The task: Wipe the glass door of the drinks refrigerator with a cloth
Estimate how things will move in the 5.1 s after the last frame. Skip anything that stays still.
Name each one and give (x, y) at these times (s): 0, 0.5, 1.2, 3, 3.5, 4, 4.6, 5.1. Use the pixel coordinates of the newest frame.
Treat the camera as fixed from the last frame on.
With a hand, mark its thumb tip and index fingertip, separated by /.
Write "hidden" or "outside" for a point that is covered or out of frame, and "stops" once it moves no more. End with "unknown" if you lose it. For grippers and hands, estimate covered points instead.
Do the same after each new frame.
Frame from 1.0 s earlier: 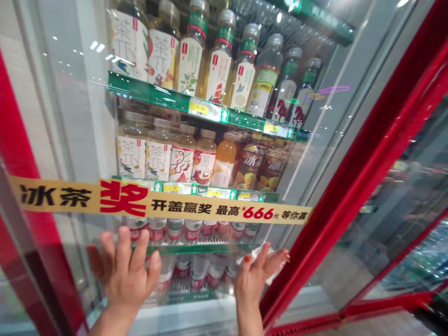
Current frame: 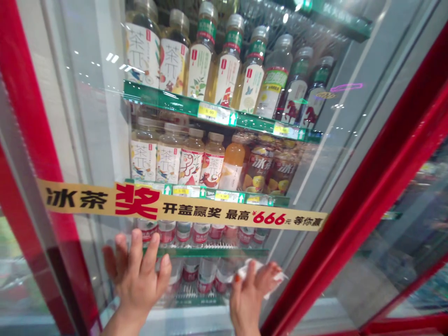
white cloth: (260, 278) (262, 262) (307, 216) (214, 252) (225, 225) (247, 216) (237, 248) (248, 252)
left hand: (166, 251)/(156, 237) (166, 250)/(155, 237) (167, 249)/(154, 237) (147, 264)/(135, 253) (156, 272)/(148, 258) (149, 274)/(142, 260) (175, 241)/(165, 224) (174, 240)/(166, 224)
right hand: (230, 271)/(246, 258) (237, 255)/(252, 241) (280, 212)/(310, 194) (198, 254)/(191, 238) (188, 234)/(198, 206) (199, 225)/(211, 198) (219, 242)/(228, 226) (226, 248)/(245, 234)

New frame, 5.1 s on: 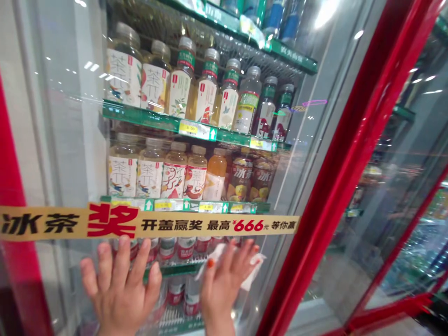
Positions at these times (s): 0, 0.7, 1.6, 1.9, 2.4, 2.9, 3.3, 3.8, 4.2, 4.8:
white cloth: (232, 263) (225, 286) (210, 266) (261, 270) (247, 288) (240, 287) (201, 277) (198, 258) (241, 216) (138, 209)
left hand: (156, 259)/(146, 243) (158, 259)/(146, 243) (156, 261)/(146, 244) (157, 261)/(146, 244) (155, 261)/(146, 245) (156, 262)/(147, 245) (156, 261)/(146, 245) (157, 262)/(145, 246) (135, 274)/(116, 257) (101, 305)/(61, 289)
right hand: (211, 262)/(228, 245) (209, 281)/(219, 267) (190, 267)/(195, 250) (244, 263)/(265, 250) (229, 282)/(249, 270) (224, 282)/(245, 270) (188, 277)/(193, 260) (179, 265)/(173, 247) (208, 225)/(219, 200) (106, 244)/(79, 206)

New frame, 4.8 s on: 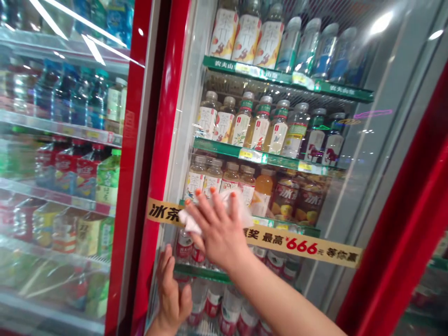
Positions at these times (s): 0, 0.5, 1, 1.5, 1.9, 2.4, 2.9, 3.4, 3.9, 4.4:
white cloth: (214, 211) (195, 242) (197, 226) (221, 256) (191, 222) (183, 214) (174, 220) (177, 221) (187, 233) (183, 257)
left hand: (185, 277)/(171, 256) (195, 287)/(192, 269) (223, 252)/(216, 226) (244, 280)/(241, 250) (219, 237)/(205, 212) (209, 224)/(193, 201) (204, 228)/(187, 206) (201, 228)/(182, 207) (211, 247)/(196, 224) (206, 267)/(196, 246)
right hand: (193, 233)/(189, 203) (187, 288)/(181, 237) (298, 269)/(312, 252) (291, 271)/(306, 255) (290, 268)/(306, 254) (290, 268)/(307, 254) (288, 270)/(305, 255) (291, 269)/(308, 255) (292, 268)/(308, 254) (283, 270)/(305, 253)

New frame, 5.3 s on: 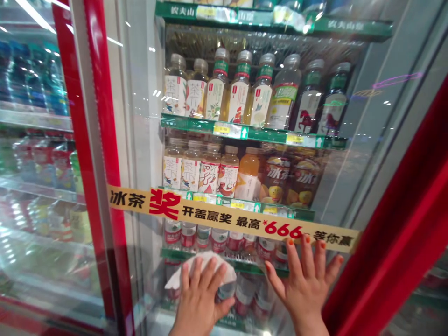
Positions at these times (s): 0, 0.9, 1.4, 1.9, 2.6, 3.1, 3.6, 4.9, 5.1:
white cloth: (202, 272) (159, 240) (177, 261) (205, 263) (244, 268) (254, 261) (275, 267) (266, 273) (279, 288)
left hand: (226, 289)/(221, 263) (191, 254)/(173, 231) (201, 269)/(191, 251) unknown
right hand: (264, 260)/(289, 244) (267, 257)/(290, 243) (268, 257)/(289, 243) (270, 257)/(289, 242) (241, 321)/(248, 282) (244, 261)/(257, 240) (251, 265)/(283, 253) (247, 269)/(280, 265) (254, 279)/(288, 275)

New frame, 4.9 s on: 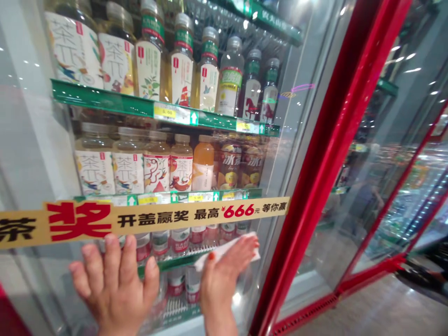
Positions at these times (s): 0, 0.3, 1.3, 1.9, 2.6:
white cloth: (228, 254) (240, 261) (223, 228) (265, 105) (226, 14)
left hand: (152, 259)/(130, 243) (153, 258)/(131, 243) (154, 256)/(128, 244) (129, 271)/(104, 256) (125, 272)/(97, 262)
right hand: (211, 256)/(240, 242) (218, 263)/(246, 248) (204, 256)/(193, 232) (236, 125)/(252, 80) (184, 10)/outside

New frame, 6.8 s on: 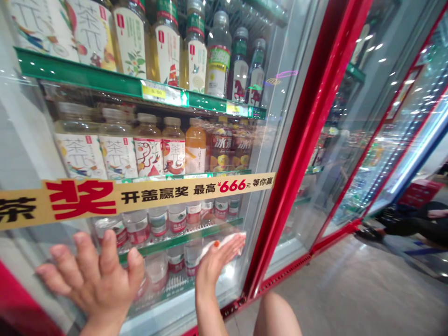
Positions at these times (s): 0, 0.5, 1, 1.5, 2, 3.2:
white cloth: (223, 248) (232, 260) (191, 260) (171, 226) (162, 157) (191, 233)
left hand: (138, 251)/(107, 239) (139, 253)/(108, 240) (137, 247)/(108, 236) (119, 264)/(87, 251) (110, 286)/(61, 302) (125, 237)/(84, 223)
right hand: (211, 246)/(233, 236) (222, 249)/(238, 239) (174, 275)/(184, 248) (158, 245)/(153, 217) (122, 191)/(126, 147) (177, 240)/(185, 217)

